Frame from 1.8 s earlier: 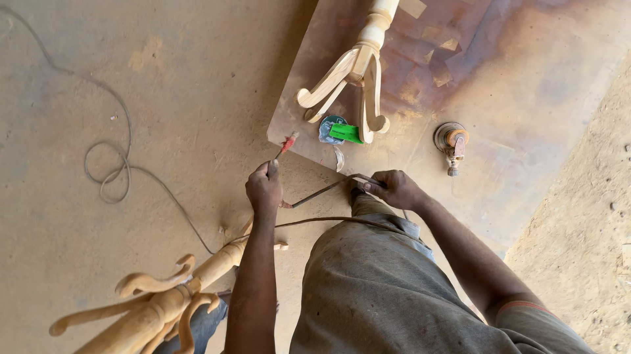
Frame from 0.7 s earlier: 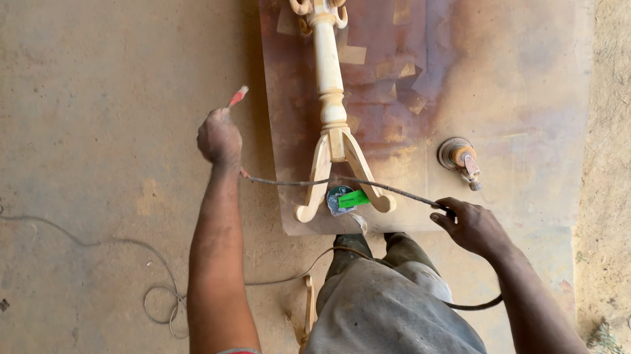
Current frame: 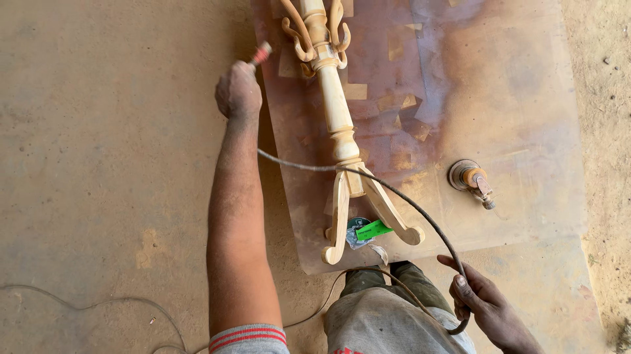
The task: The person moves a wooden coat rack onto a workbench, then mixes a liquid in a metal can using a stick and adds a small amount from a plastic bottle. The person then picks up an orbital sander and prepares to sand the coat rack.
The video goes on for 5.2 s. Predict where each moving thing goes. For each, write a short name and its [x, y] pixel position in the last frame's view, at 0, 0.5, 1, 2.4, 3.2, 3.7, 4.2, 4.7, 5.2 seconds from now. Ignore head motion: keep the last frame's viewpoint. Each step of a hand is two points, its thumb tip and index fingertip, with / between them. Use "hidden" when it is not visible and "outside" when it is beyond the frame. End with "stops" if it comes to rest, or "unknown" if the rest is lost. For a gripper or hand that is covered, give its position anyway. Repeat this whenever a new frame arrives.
air blow gun with red-taped nozzle: [256, 60] [318, 263] [279, 265] [296, 141] [366, 247] [357, 224] [425, 256] [359, 280] [275, 286]
long dark air hose: [380, 181] [392, 263] [334, 320] [334, 223] [402, 237] [413, 225] [418, 204] [385, 208] [349, 324]
pale wooden coat rack: [332, 93] [332, 93] [332, 93] [369, 85] [392, 102] [409, 98] [430, 103] [410, 116] [388, 123]
left hand: [254, 75]/[252, 81] [315, 265]/[312, 273] [278, 279]/[278, 282] [292, 156]/[289, 158] [347, 234]/[351, 231] [349, 237]/[347, 228] [397, 261]/[399, 251] [348, 293]/[350, 287] [266, 310]/[267, 303]
right hand: [454, 275]/[439, 262] [454, 321]/[437, 302] [359, 270]/[372, 240] [424, 219]/[410, 221] [445, 224]/[423, 223] [475, 228]/[453, 229] [421, 220]/[407, 226] [365, 247]/[388, 238] [384, 265]/[366, 285]

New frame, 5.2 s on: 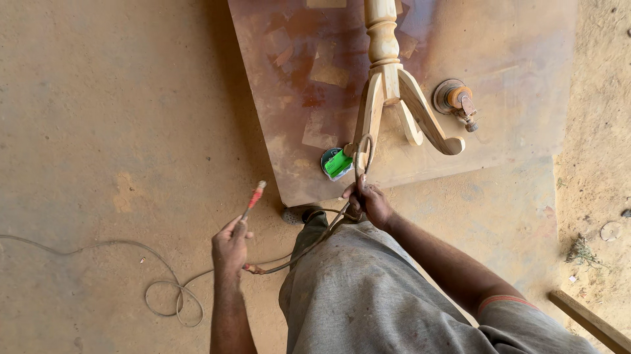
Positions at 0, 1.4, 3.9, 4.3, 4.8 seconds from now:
air blow gun with red-taped nozzle: [250, 205] outside hidden outside hidden
long dark air hose: [325, 234] outside outside outside outside
left hand: [242, 227]/[243, 222] outside outside outside outside
right hand: [360, 176]/[342, 197] [8, 307]/[33, 302] outside outside outside

